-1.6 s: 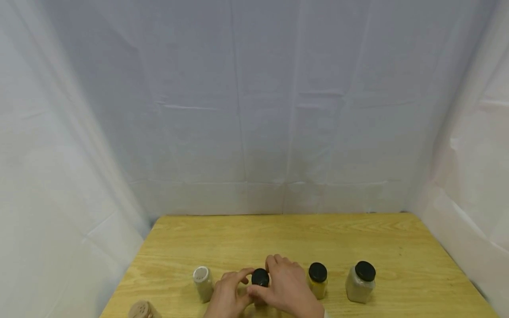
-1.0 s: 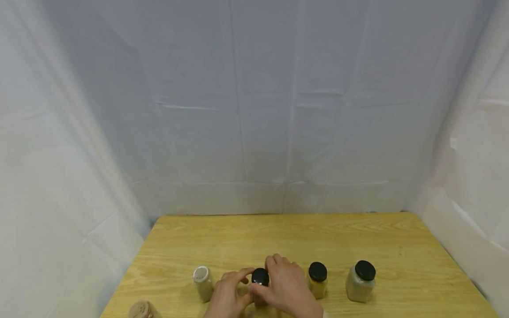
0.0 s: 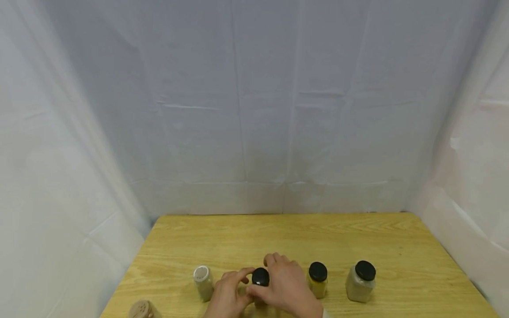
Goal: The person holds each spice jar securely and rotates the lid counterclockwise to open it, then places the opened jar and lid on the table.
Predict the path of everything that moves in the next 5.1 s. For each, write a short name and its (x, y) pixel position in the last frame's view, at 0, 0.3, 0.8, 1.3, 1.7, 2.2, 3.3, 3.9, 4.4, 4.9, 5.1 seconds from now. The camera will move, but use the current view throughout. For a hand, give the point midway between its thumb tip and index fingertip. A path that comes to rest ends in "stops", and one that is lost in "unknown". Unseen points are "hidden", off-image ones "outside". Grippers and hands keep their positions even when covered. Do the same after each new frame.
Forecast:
black jar lid: (261, 276) (260, 277) (261, 277) (261, 277) (261, 277) (268, 277) (265, 315) outside hidden hidden hidden
left hand: (251, 277) (252, 278) (251, 278) (251, 278) (252, 278) (253, 277) (254, 278) (254, 277) (254, 278) (260, 270) (280, 266)
right hand: (250, 274) (250, 274) (250, 273) (251, 275) (250, 274) (254, 274) (258, 305) (256, 315) outside (268, 292) (288, 264)

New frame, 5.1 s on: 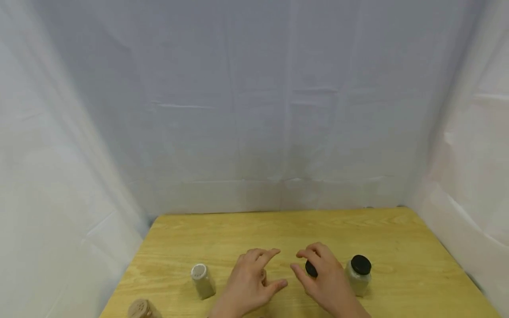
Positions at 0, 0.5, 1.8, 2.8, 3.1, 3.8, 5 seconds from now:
left hand: (276, 262) (298, 267) stops
right hand: (285, 261) (298, 258) (301, 261) (298, 261) (304, 264) stops

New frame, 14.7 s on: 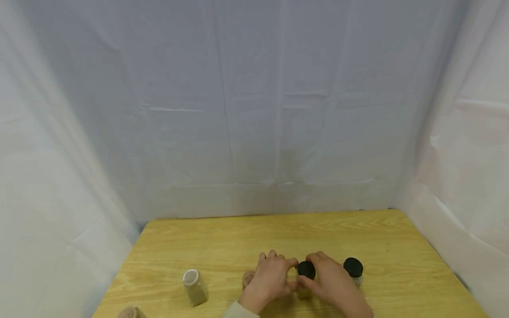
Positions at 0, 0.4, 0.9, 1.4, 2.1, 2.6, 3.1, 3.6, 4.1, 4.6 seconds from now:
black jar lid: (306, 270) (306, 270) (310, 270) (314, 284) (316, 301) (318, 315) (315, 316) (311, 317) stops
left hand: (294, 272) (294, 273) (294, 274) (294, 274) (295, 274) (295, 274) (295, 274) (295, 274) (297, 273) (313, 267)
right hand: (292, 267) (292, 268) (296, 266) (298, 279) (303, 294) (307, 307) unknown

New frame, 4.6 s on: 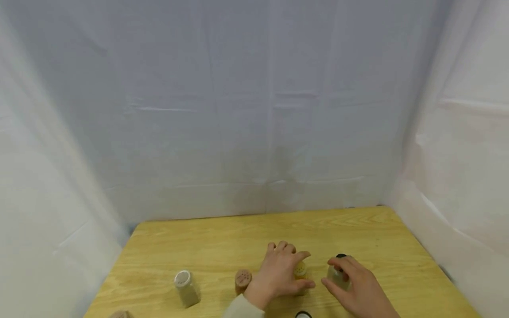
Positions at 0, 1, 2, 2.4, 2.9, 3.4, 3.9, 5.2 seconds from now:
left hand: (305, 264) (324, 264) (325, 266) (328, 266) stops
right hand: (313, 268) (326, 259) (330, 256) (331, 257) (331, 257) (336, 261) (330, 257) (328, 256)

